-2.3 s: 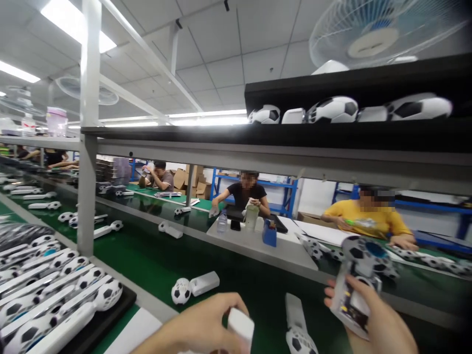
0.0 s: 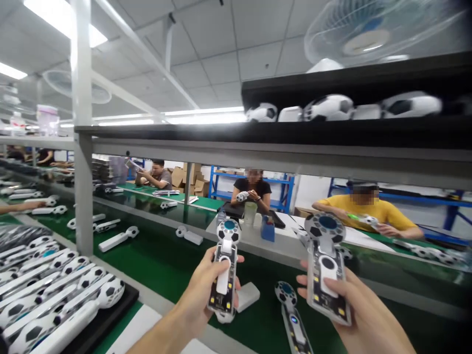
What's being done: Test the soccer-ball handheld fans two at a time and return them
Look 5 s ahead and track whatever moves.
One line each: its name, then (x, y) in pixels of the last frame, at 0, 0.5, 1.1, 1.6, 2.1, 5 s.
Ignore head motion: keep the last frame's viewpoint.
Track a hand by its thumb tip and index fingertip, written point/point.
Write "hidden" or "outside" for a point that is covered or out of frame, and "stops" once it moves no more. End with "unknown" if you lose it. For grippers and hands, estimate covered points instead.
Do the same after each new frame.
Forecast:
soccer-ball handheld fan: (327, 267) (261, 263) (259, 266) (261, 266) (262, 266) hidden
soccer-ball handheld fan: (225, 265) (220, 257) (222, 257) (220, 257) (219, 259) (202, 281)
soccer-ball handheld fan: (119, 238) (119, 238) (119, 238) (119, 238) (119, 238) (174, 242)
left hand: (232, 262)/(234, 251) (228, 283)/(223, 233) (229, 283)/(233, 253) (226, 284)/(232, 249) (228, 276)/(234, 249) (182, 238)/(182, 239)
right hand: (318, 274)/(311, 259) (258, 275)/(257, 256) (254, 286)/(258, 250) (252, 288)/(254, 254) (255, 277)/(256, 252) unknown

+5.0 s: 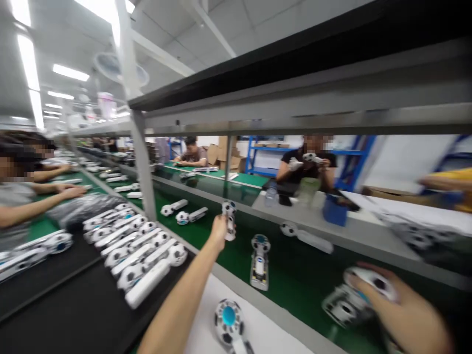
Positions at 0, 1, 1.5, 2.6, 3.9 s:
soccer-ball handheld fan: (229, 220) (303, 241) (319, 248) (329, 254) (250, 223)
soccer-ball handheld fan: hidden (432, 285) (403, 275) (414, 280) (403, 291)
left hand: (233, 216)/(232, 216) (298, 247)/(311, 225) (337, 277)/(321, 231) (358, 291)/(329, 234) (287, 235)/(271, 228)

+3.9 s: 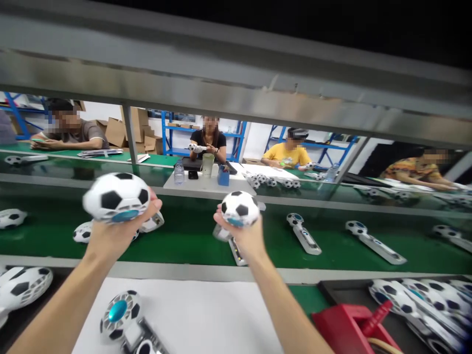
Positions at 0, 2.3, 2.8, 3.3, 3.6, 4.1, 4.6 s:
soccer-ball handheld fan: (133, 329) (139, 344) (189, 233) (194, 223) (219, 211) stops
soccer-ball handheld fan: (124, 204) (261, 224) stops
soccer-ball handheld fan: (236, 214) (224, 229) (224, 229) hidden hidden hidden hidden
soccer-ball handheld fan: hidden hidden (117, 197) (165, 193) (156, 208) (179, 215) (173, 207)
right hand: (220, 212)/(223, 207) outside/(140, 286) (170, 255)/(181, 238) (164, 237)/(178, 208) (206, 210)/(210, 205) (219, 216)/(212, 195) (213, 220)/(215, 189)

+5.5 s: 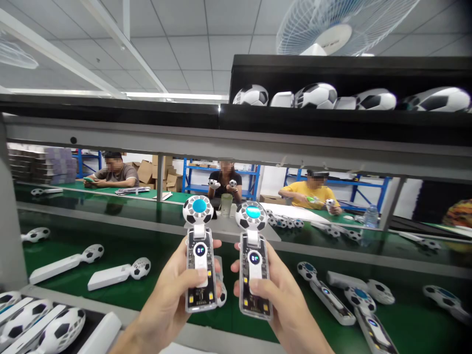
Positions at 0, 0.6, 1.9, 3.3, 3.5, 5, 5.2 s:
soccer-ball handheld fan: (254, 260) (250, 260) (252, 270) (250, 287) stops
soccer-ball handheld fan: (200, 254) (202, 256) (184, 252) (311, 302) stops
soccer-ball handheld fan: (221, 283) (221, 283) (221, 283) (281, 276) (282, 271) (264, 262) (259, 261)
soccer-ball handheld fan: (119, 274) (119, 274) (119, 274) (181, 264) (184, 258) (215, 261) (211, 259)
left hand: (212, 267)/(214, 242) (214, 267)/(215, 244) (198, 250)/(191, 246) (185, 251)/(187, 258) (188, 249)/(192, 254) (218, 277)/(209, 237) (217, 285)/(211, 237)
right hand: (248, 275)/(245, 238) (244, 271)/(244, 237) (235, 258)/(243, 252) (276, 264)/(282, 268) (275, 272)/(277, 275) (252, 280)/(253, 237) (250, 282)/(251, 235)

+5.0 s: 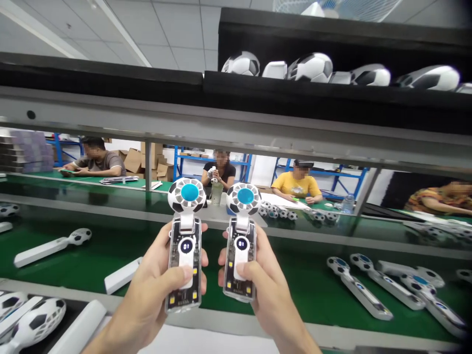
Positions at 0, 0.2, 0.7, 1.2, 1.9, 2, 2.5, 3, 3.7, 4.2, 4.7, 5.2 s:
soccer-ball handheld fan: (241, 243) (238, 242) (234, 242) (228, 242) (238, 245) (268, 273) (257, 264) (252, 260) (322, 294) stops
soccer-ball handheld fan: (185, 244) (184, 242) (184, 245) (182, 246) (178, 257) (146, 254) (157, 241) (163, 234) (154, 270) stops
soccer-ball handheld fan: (125, 275) (125, 275) (125, 275) (125, 275) (125, 275) (125, 275) (125, 275) (125, 275) (166, 302) (207, 296) (308, 243) hidden
soccer-ball handheld fan: (53, 248) (53, 248) (53, 248) (53, 248) (53, 248) (53, 248) (53, 248) (53, 248) (53, 248) (95, 273) (145, 244) hidden
left hand: (200, 261)/(194, 223) (198, 269)/(195, 222) (198, 257)/(197, 223) (196, 262)/(200, 225) (184, 240)/(192, 243) (170, 234)/(168, 235) unknown
right hand: (236, 262)/(239, 222) (233, 264)/(237, 220) (234, 254)/(236, 221) (232, 256)/(235, 221) (241, 241)/(241, 238) (258, 246)/(255, 242) unknown

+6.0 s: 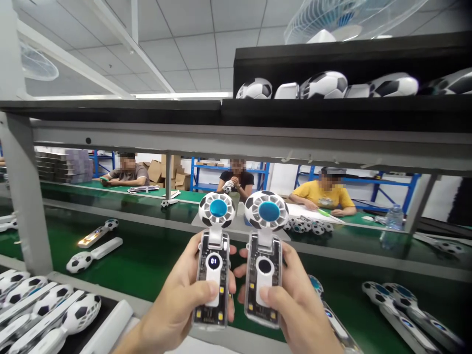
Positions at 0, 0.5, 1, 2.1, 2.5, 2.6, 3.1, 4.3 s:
soccer-ball handheld fan: (264, 260) (264, 257) (262, 258) (295, 291) (276, 283) (270, 280) (256, 275) (269, 287)
soccer-ball handheld fan: (214, 261) (214, 260) (219, 263) (215, 276) (217, 278) (200, 281) (177, 251) (202, 274)
left hand: (224, 279)/(228, 247) (214, 288)/(230, 247) (223, 283)/(229, 247) (205, 247)/(225, 257) (219, 260)/(222, 259) (219, 261)/(212, 257) (198, 249)/(190, 243) (169, 268)/(165, 256)
right hand: (257, 280)/(259, 242) (257, 274)/(260, 232) (256, 273)/(260, 233) (277, 264)/(269, 257) unknown

